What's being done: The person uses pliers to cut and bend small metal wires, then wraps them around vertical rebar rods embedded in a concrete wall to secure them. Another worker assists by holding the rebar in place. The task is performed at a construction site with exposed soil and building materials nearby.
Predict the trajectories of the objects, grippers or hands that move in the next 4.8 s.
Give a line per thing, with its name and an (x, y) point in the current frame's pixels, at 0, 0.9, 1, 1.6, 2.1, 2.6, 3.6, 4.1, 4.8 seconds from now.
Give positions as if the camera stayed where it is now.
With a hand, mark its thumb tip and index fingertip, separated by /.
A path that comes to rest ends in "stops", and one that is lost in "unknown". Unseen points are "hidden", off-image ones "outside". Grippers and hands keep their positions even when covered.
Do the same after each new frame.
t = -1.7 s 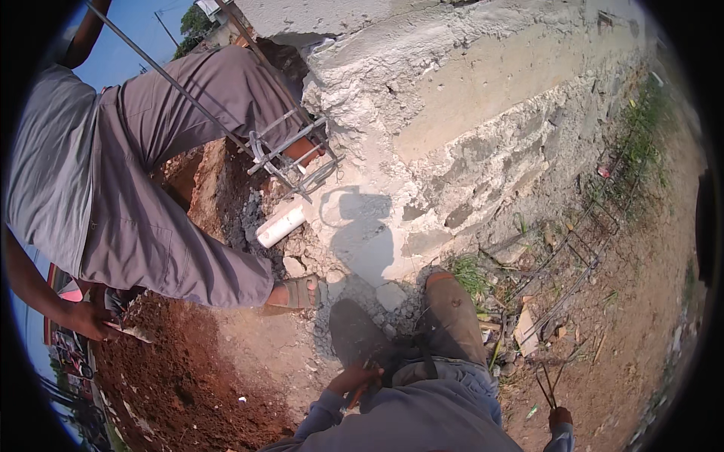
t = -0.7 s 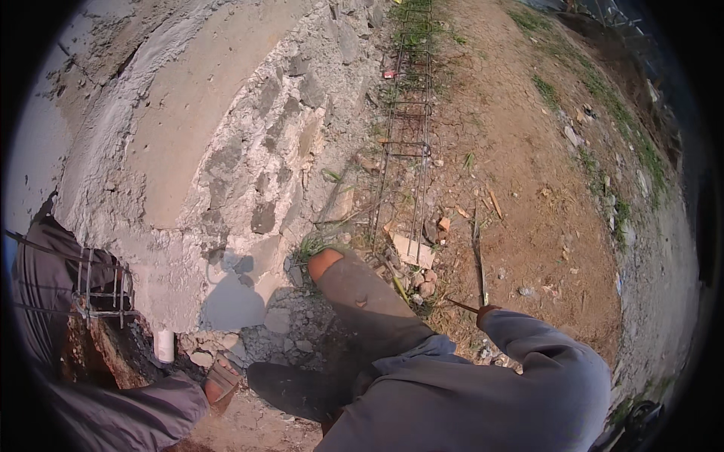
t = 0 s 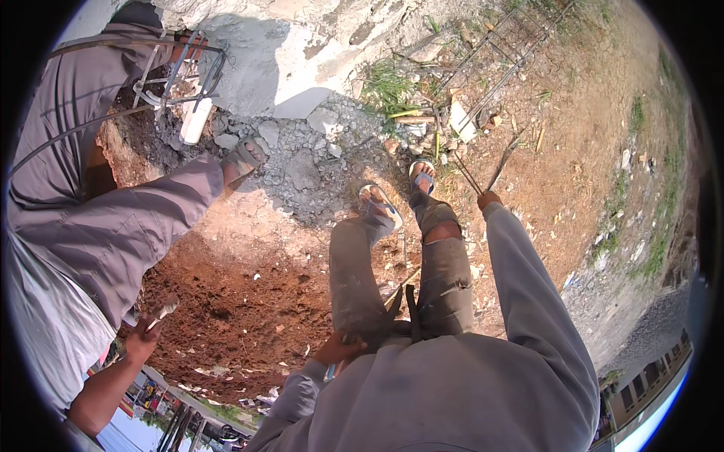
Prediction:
pliers with orange and blue handles: (334, 368) (372, 412) (367, 424) (316, 424) (206, 404) (105, 345) hidden hidden hidden
long bent rebar rod: (469, 177) (450, 210) (461, 209) (382, 196) (372, 242) hidden hidden (86, 183) (70, 106)
shorter rusty rebar rod: (466, 181) (459, 205) (471, 205) (401, 194) hidden hidden hidden (90, 183) (74, 101)
left hand: (363, 346)/(358, 336) (392, 385)/(397, 382) (386, 394)/(391, 391) (327, 399)/(333, 396) (210, 380)/(216, 378) (112, 323)/(117, 325) unknown
right hand: (476, 203)/(480, 201) (486, 256)/(483, 255) (496, 258)/(495, 255) (406, 249)/(417, 251) (385, 295)/(386, 288) (176, 300)/(172, 313) (68, 116)/(67, 120) (75, 211)/(80, 213) (99, 83)/(109, 77)

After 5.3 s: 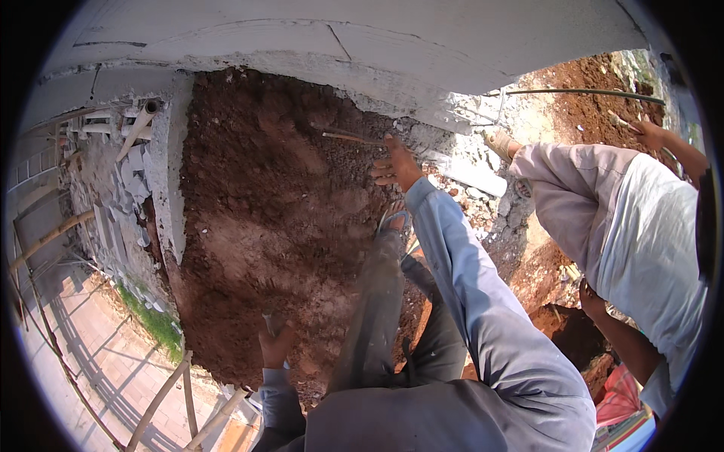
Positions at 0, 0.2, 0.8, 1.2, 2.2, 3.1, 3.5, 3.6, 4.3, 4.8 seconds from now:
pliers with orange and blue handles: (273, 333) (283, 284) (317, 157) (277, 161) (288, 174) stops
long bent rebar rod: (356, 139) (350, 119) stops
shorter rusty rebar rod: (353, 133) (364, 134) (393, 138) stops
thin tie wire: hidden hidden hidden hidden (435, 195) (405, 180) (394, 189) (377, 188) (346, 209) (344, 201)
left hand: (288, 318)/(284, 331) (305, 279)/(293, 292) (330, 157)/(316, 159) (287, 148)/(271, 146) (413, 158)/(417, 174) (384, 164)/(388, 150) (382, 164)/(392, 156) (338, 155)/(349, 146) (213, 192)/(213, 180) (236, 168)/(241, 163)
right hand: (388, 145)/(383, 148) (355, 187)/(353, 166) (417, 167)/(420, 167) (447, 160)/(452, 165) (435, 199)/(449, 178) (417, 195)/(409, 183) (394, 205)/(389, 190) (394, 211)/(389, 195) (415, 243)/(404, 247) (425, 233)/(434, 235)

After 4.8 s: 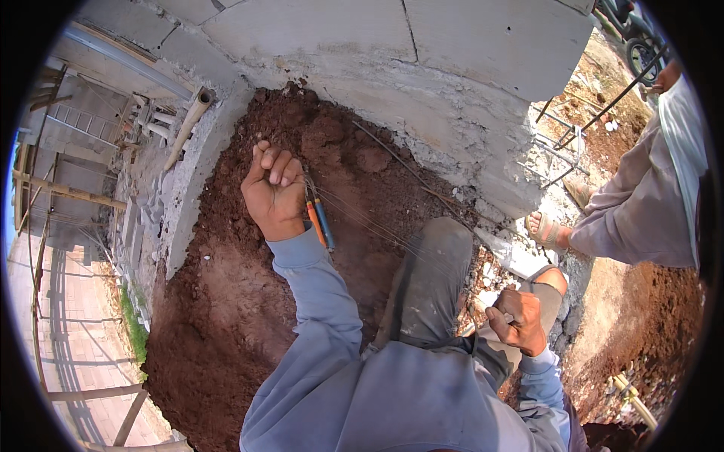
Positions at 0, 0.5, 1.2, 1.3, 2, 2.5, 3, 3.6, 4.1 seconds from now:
thin tie wire: (379, 229) (376, 234) (470, 205) (459, 206) (474, 221) (471, 277) (462, 213) (438, 215) (434, 193)
left hand: (252, 150)/(260, 145) (230, 127)/(237, 124) (392, 183)/(411, 182) (408, 181)/(426, 178) (442, 190)/(462, 187) (446, 202)/(470, 223) (423, 208)/(436, 191) (423, 209)/(429, 208) (423, 196)/(421, 192)
right hand: (487, 310)/(500, 314) (469, 318)/(456, 302) (560, 202)/(527, 194) (514, 209)/(492, 222) (477, 237)/(476, 241) (484, 288)/(468, 300) (475, 233)/(477, 235) (438, 236)/(441, 232) (469, 254)/(468, 249)

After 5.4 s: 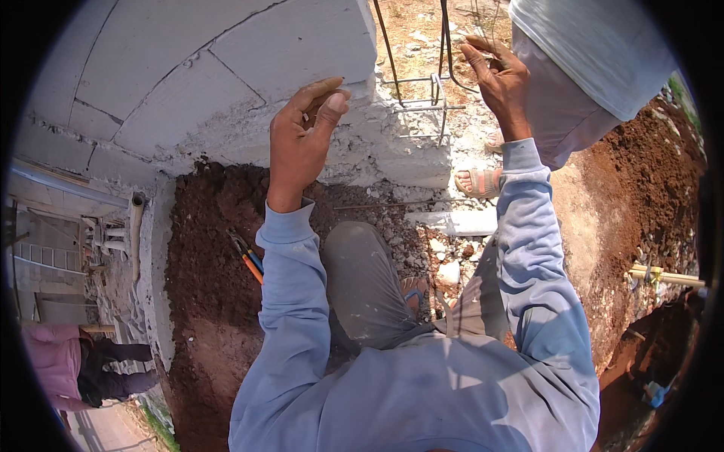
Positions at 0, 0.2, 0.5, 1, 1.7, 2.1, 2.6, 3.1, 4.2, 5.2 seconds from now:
pliers with orange and blue handles: (249, 258) (249, 258) (249, 258) (249, 250) (417, 198) (384, 194) (405, 207) hidden (411, 252) (411, 252)
long bent rebar rod: (449, 51) (386, 44) stops
thin tie wire: (484, 40) hidden hidden hidden (375, 198) (347, 187) (331, 189) (336, 188) (346, 194) (379, 196)
left hand: (332, 97)/(331, 84) (243, 215)/(241, 221) (243, 242)/(232, 248) (240, 230)/(232, 229) (362, 189)/(353, 174) (351, 189)/(351, 182) (322, 185)/(328, 179) (327, 183)/(333, 177) (321, 181)/(336, 182) (378, 205)/(371, 212)
right hand: (463, 50)/(469, 43) (519, 108)/(501, 101) (440, 190)/(434, 190) (425, 207)/(416, 196) (395, 214)/(396, 217) (372, 208)/(373, 208) (404, 216)/(404, 209) (404, 243)/(405, 237) (366, 208)/(362, 204) (386, 200)/(393, 203)

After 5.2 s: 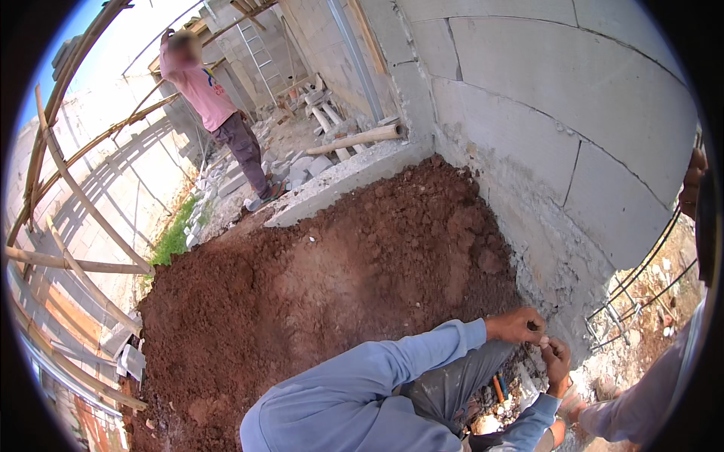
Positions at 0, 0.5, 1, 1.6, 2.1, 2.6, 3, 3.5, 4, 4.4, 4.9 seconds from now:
pliers with orange and blue handles: (499, 386) (499, 386) (499, 386) (499, 386) (499, 386) (499, 386) (499, 386) (499, 386) (511, 384) (520, 382) (576, 353)
thin tie wire: (544, 338) (543, 350) (567, 360) (594, 327) (600, 320) (610, 318) (597, 321) (586, 329) (595, 310) stops
left hand: (544, 343)/(532, 341) (540, 356)/(526, 346) (563, 357)/(570, 350) (584, 326)/(585, 329) (588, 316)/(590, 322) (601, 311)/(603, 316) (598, 306)/(600, 309) (605, 312)/(601, 315) (602, 314)/(595, 312) (594, 317)/(595, 314) (588, 312)/(598, 305)
right hand: (542, 344)/(540, 349) (540, 356)/(534, 360) (569, 372)/(563, 366) (608, 325)/(609, 318) (617, 320)/(617, 325) (620, 320)/(624, 325) (591, 328)/(595, 330) (580, 337)/(573, 338) (490, 377)/(502, 376) (511, 378)/(515, 379) (560, 361)/(574, 343)

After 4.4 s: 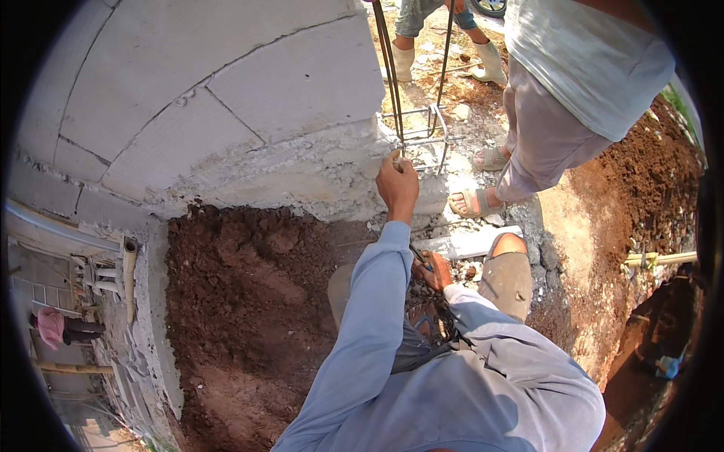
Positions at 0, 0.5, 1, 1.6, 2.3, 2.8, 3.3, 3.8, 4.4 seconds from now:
pliers with orange and blue handles: (423, 262) (426, 207) (422, 202) (426, 200) (422, 193) (425, 193) (413, 205) (423, 200) (429, 189)
thin tie wire: (399, 158) (399, 153) (400, 153) (403, 151) (397, 142) (398, 146) (398, 151) stops
left hand: (403, 160)/(402, 156) (394, 164)/(395, 149) (396, 161)/(394, 154) (413, 162)/(400, 158) (405, 118)/(396, 112) (397, 114)/(392, 115) stops
right hand: (416, 263)/(419, 259) (424, 219)/(416, 194) (416, 204)/(413, 188) (418, 196)/(421, 169) (418, 199)/(417, 169) (418, 190)/(419, 175) (402, 205)/(417, 188) (415, 196)/(420, 212) (433, 207)/(443, 188)

